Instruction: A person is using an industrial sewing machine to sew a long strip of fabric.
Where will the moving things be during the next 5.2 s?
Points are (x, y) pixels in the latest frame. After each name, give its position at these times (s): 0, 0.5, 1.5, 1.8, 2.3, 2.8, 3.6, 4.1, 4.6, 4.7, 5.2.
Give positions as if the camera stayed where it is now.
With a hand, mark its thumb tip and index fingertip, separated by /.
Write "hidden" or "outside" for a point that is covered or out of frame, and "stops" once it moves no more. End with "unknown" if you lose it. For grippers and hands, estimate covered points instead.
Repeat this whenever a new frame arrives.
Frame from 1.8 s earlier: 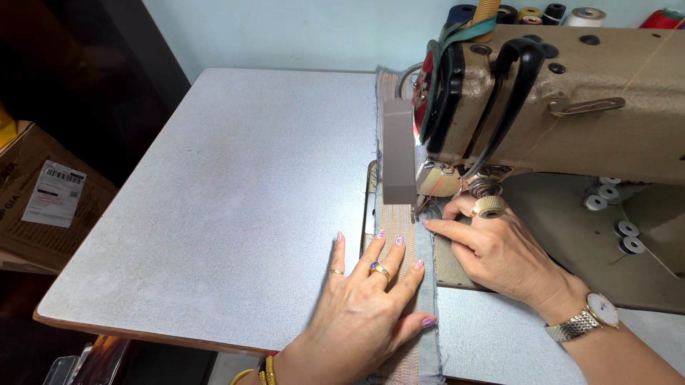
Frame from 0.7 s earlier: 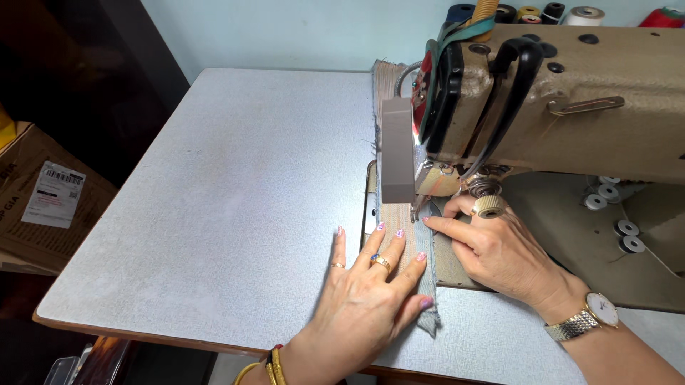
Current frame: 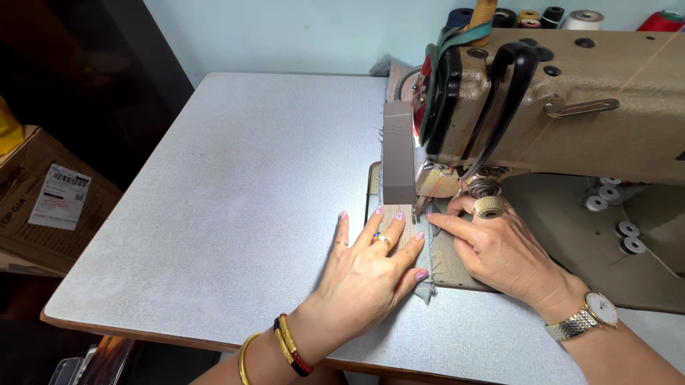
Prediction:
long denim strip with orange stitching: (400, 206) (402, 183) (401, 167) (401, 163) (398, 148) (371, 129) (318, 296) (426, 314) (434, 311) (435, 311) (437, 301)
left hand: (421, 275)/(421, 238) (419, 256)/(420, 231) (406, 253)/(408, 238) (405, 249)/(407, 230) (406, 188)/(409, 173) (382, 162)/(378, 155) (338, 272)/(315, 272) (400, 357)/(405, 278) (424, 359)/(411, 274) (427, 357)/(411, 272) (432, 333)/(410, 257)
right hand: (462, 231)/(432, 217) (463, 231)/(430, 218) (458, 240)/(424, 227) (461, 234)/(426, 222) (459, 229)/(424, 208) (469, 230)/(433, 213) (437, 242)/(429, 242) (449, 232)/(443, 232) (465, 231)/(437, 223) (446, 236)/(435, 222) (448, 238)/(435, 208)

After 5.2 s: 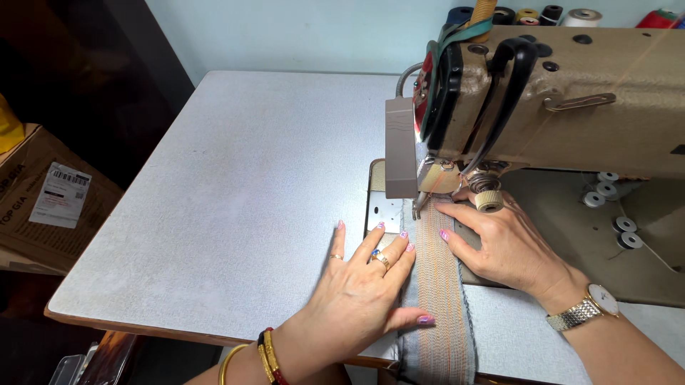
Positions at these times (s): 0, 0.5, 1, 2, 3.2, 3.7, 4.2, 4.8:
long denim strip with orange stitching: (438, 294) (440, 287) (439, 281) (437, 272) (439, 265) (436, 254) (433, 244) (432, 231)
left hand: (433, 325)/(410, 251) (433, 298)/(407, 234) (431, 270)/(405, 212) (433, 253)/(410, 187) (431, 245)/(407, 196) (417, 231)/(409, 195) (410, 225)/(409, 210) (429, 260)/(406, 241)

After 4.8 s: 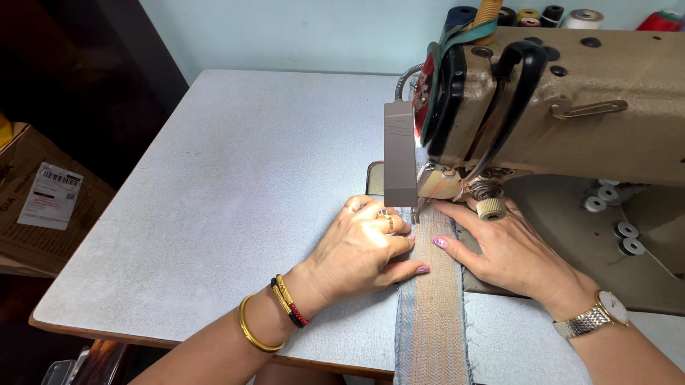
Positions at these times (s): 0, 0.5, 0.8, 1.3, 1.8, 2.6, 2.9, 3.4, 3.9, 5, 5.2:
long denim strip with orange stitching: (432, 237) (432, 230) (429, 222) (429, 216) (427, 209) (426, 207) (427, 206) (423, 202) (417, 155) (245, 224) (287, 297)
left hand: (430, 269)/(406, 248) (428, 270)/(398, 243) (426, 264)/(399, 233) (428, 263)/(394, 254) (427, 267)/(397, 232) (425, 243)/(404, 212) (422, 245)/(402, 241) (414, 238)/(400, 234) (397, 200)/(401, 187) (333, 229)/(308, 238) (343, 282)/(300, 268)
right hand: (441, 241)/(435, 204) (446, 233)/(439, 202) (442, 239)/(431, 215) (444, 242)/(433, 212) (446, 240)/(432, 210) (448, 236)/(432, 209) (449, 233)/(434, 205) (438, 237)/(435, 232) (441, 232)/(427, 214) (457, 227)/(440, 225) (455, 231)/(434, 228)

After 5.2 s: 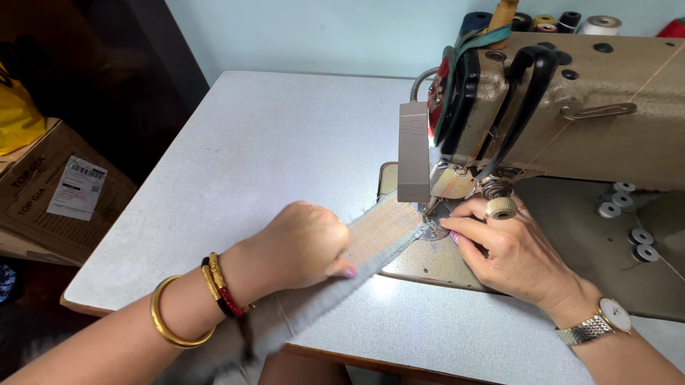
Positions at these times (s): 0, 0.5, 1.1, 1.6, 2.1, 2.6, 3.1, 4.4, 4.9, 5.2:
long denim strip with orange stitching: (300, 287) (390, 296) (404, 293) (413, 284) (416, 291) (418, 281) (416, 267) (418, 239) (420, 234) (419, 223)
left hand: (354, 275)/(313, 259) (412, 330)/(407, 252) (431, 318)/(410, 240) (439, 298)/(410, 224) (441, 278)/(411, 210) (444, 254)/(413, 201) (450, 226)/(427, 182) (439, 311)/(426, 254) (448, 315)/(427, 247) (441, 296)/(421, 235)

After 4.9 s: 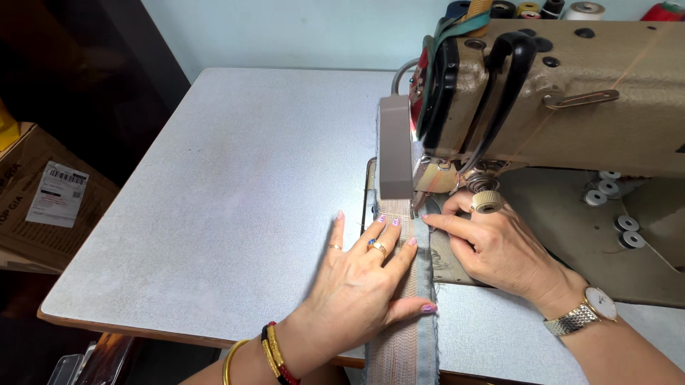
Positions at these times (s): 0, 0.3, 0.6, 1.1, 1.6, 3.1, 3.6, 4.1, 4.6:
long denim strip with orange stitching: (406, 230) (404, 219) (403, 218) (403, 218) (400, 213) (398, 207) (399, 200) (399, 180) (399, 169)
left hand: (435, 312)/(412, 243) (428, 293)/(407, 231) (426, 291)/(409, 234) (421, 288)/(412, 235) (426, 293)/(419, 238) (421, 291)/(420, 241) (413, 266)/(415, 229) (412, 252)/(416, 227) (408, 251)/(410, 239)

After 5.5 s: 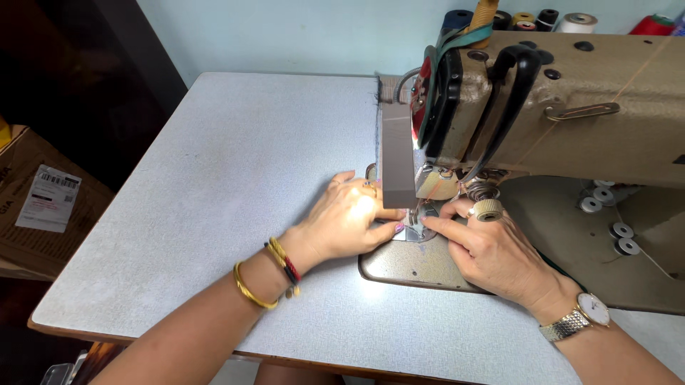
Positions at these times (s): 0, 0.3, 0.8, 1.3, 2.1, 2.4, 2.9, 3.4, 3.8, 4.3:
long denim strip with orange stitching: (398, 160) (393, 149) (332, 157) (264, 284) (431, 316) (435, 313) (439, 301) (439, 291) (435, 283) (436, 277)
left hand: (399, 225)/(401, 219) (398, 164)/(400, 152) (365, 185)/(345, 169) (331, 279)/(302, 281) (417, 358)/(417, 297) (422, 345)/(417, 284) (428, 349)/(418, 262) (429, 318)/(413, 243) (423, 291)/(395, 236) (424, 264)/(404, 208)
right hand: (457, 236)/(424, 226) (460, 233)/(426, 218) (458, 232)/(431, 226) (426, 255)/(413, 248) (457, 232)/(446, 232) (451, 243)/(439, 226) (446, 243)/(435, 211) (443, 242)/(432, 208) stops

